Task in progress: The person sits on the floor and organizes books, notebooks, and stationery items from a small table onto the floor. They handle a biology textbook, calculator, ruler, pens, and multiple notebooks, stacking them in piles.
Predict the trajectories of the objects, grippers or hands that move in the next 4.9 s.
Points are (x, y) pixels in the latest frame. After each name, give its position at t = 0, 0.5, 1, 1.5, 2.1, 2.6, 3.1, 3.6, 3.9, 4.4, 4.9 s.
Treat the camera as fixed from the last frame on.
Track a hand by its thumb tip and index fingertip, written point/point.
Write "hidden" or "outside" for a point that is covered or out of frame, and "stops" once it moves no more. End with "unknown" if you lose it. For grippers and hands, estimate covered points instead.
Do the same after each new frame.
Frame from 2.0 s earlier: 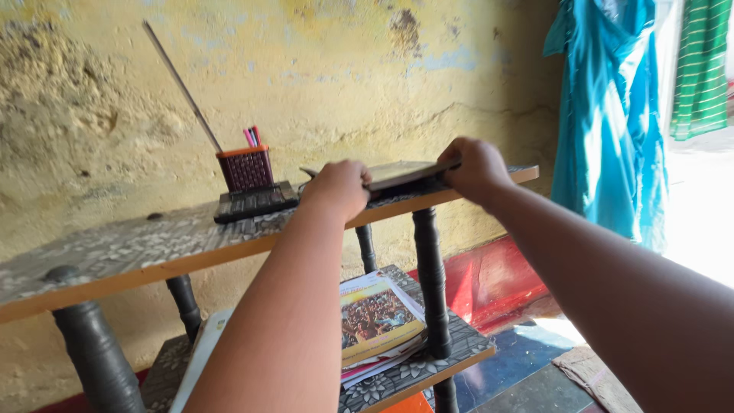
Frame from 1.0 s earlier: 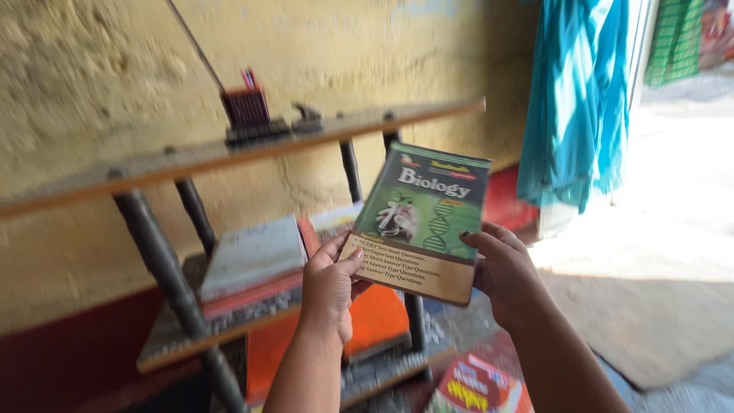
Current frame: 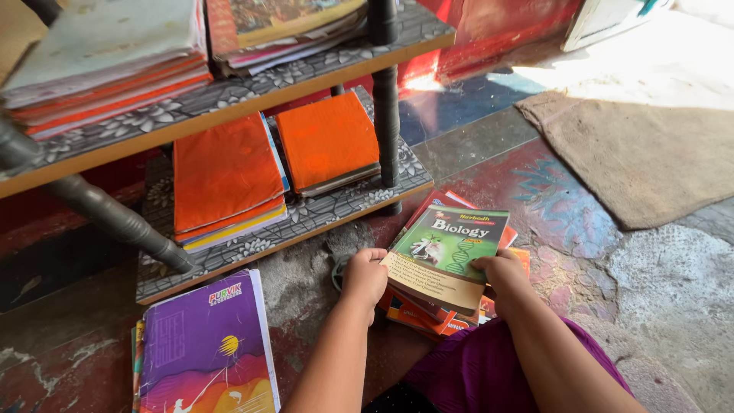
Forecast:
green Biology textbook: (445, 258) (444, 267) (434, 268) stops
white and black hole punch: outside outside outside outside outside outside outside outside outside (378, 255) (320, 313)
left hand: (384, 268)/(386, 252) (396, 244)/(400, 235) (346, 204)/(354, 197) (162, 36)/(187, 31) outside outside outside outside outside (339, 216)/(374, 244) (321, 296)/(294, 281)
right hand: (476, 261)/(477, 256) (502, 257)/(522, 240) (451, 179)/(456, 152) outside outside outside outside outside outside (394, 279)/(377, 241) (373, 297)/(354, 279)

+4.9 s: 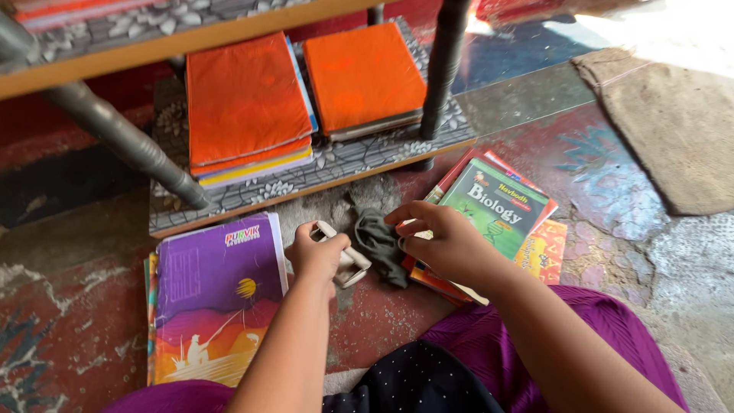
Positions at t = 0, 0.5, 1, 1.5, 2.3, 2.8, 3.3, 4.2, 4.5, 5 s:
white and black hole punch: (343, 257) (324, 266) (323, 263) (301, 263) stops
black calculator: hidden hidden hidden hidden hidden outside outside hidden (202, 39) (342, 269)
left hand: (346, 240)/(317, 223) (326, 263)/(316, 233) (319, 234)/(307, 216) (278, 129)/(276, 108) unknown
right hand: (410, 247)/(391, 226) (368, 251)/(353, 231) (359, 234)/(341, 220) (314, 139)/(286, 113) outside outside outside unknown

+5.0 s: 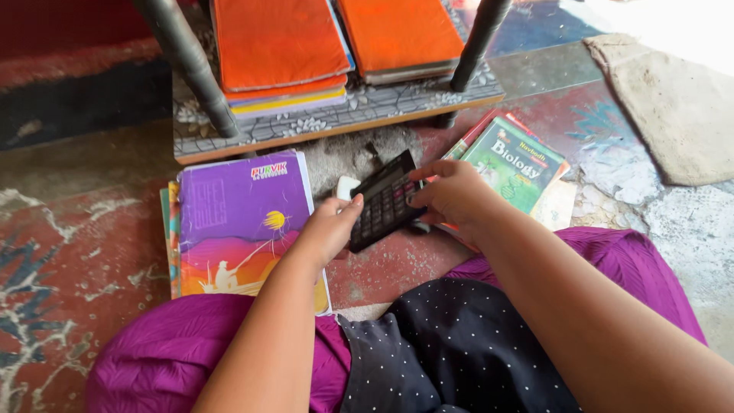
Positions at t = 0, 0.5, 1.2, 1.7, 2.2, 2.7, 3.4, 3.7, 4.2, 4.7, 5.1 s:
black calculator: (387, 201) (396, 210) (398, 206) (399, 210) (401, 218) stops
left hand: (366, 191)/(356, 204) (391, 190)/(379, 201) (389, 212)/(370, 213) (391, 213)/(372, 212) (392, 191)/(374, 185) (372, 83)/(356, 61) unknown
right hand: (414, 201)/(410, 178) (429, 230)/(418, 206) (422, 204)/(426, 197) (420, 211)/(431, 209) (426, 184)/(428, 181) (486, 66)/(473, 50) outside outside outside outside outside

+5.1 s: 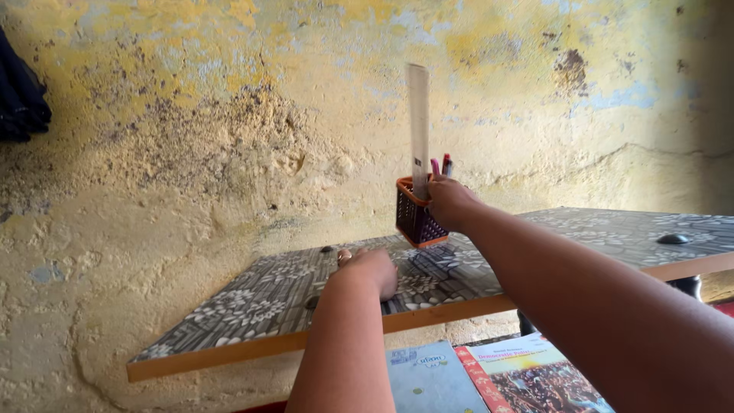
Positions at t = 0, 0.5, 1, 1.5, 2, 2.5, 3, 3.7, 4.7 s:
mesh pen holder with ruler and pens: (422, 212) (425, 226) (506, 342) outside outside outside outside outside outside
left hand: (380, 279)/(384, 257) (381, 275)/(371, 285) (401, 354)/(363, 322) outside outside outside outside outside outside
right hand: (431, 207)/(427, 199) (439, 197)/(438, 195) (536, 278)/(523, 245) outside outside outside outside outside outside

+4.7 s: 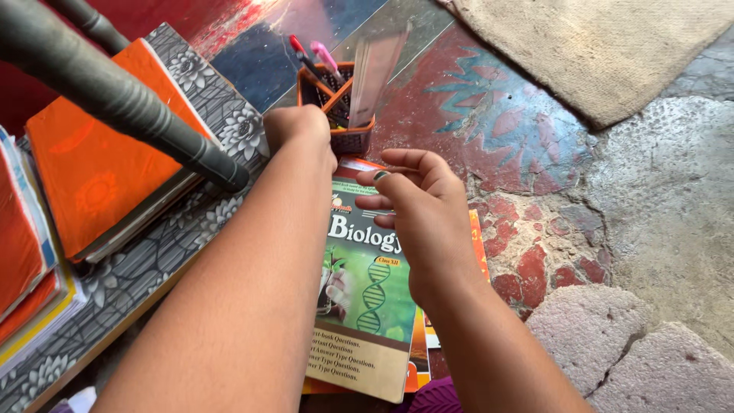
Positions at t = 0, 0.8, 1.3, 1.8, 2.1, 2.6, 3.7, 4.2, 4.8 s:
mesh pen holder with ruler and pens: (337, 108) (332, 81) (334, 107) (331, 101) stops
left hand: (305, 118)/(300, 120) (288, 94)/(286, 95) (306, 113)/(304, 109) (303, 174)/(304, 155) (231, 303)/(241, 280) outside unknown
right hand: (383, 179)/(384, 158) (400, 165)/(404, 158) (388, 170)/(389, 167) (350, 202)/(347, 191) (270, 282)/(268, 269) (243, 388)/(244, 371) outside outside outside

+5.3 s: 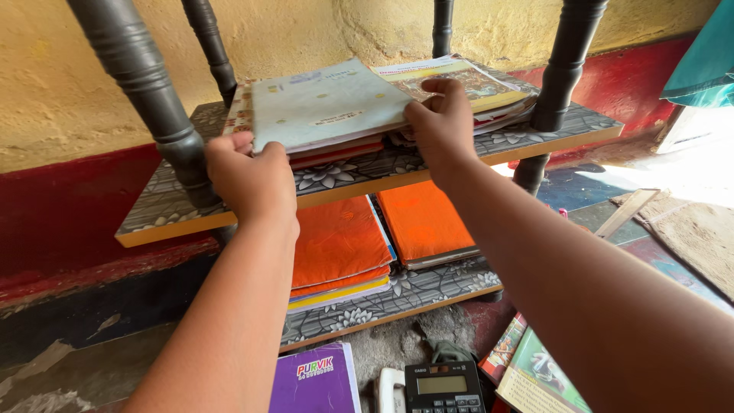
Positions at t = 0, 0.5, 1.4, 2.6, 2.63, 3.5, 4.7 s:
pale blue notebook: (327, 106) (424, 203) (585, 372) (590, 405) stops
cream patterned notebook with cartoon: (239, 111) (239, 111) (239, 111) (239, 111) (239, 111) (293, 91) (356, 297)
left hand: (276, 148)/(250, 136) (312, 257)/(311, 234) (448, 381)/(429, 345) (337, 277)/(312, 241) (335, 275)/(310, 239) (296, 109)/(252, 106) (217, 373)/(228, 329)
right hand: (409, 106)/(425, 82) (497, 277)/(474, 254) outside/(623, 411) (389, 251)/(390, 216) (383, 243)/(383, 208) (363, 99)/(381, 98) (470, 403)/(438, 343)

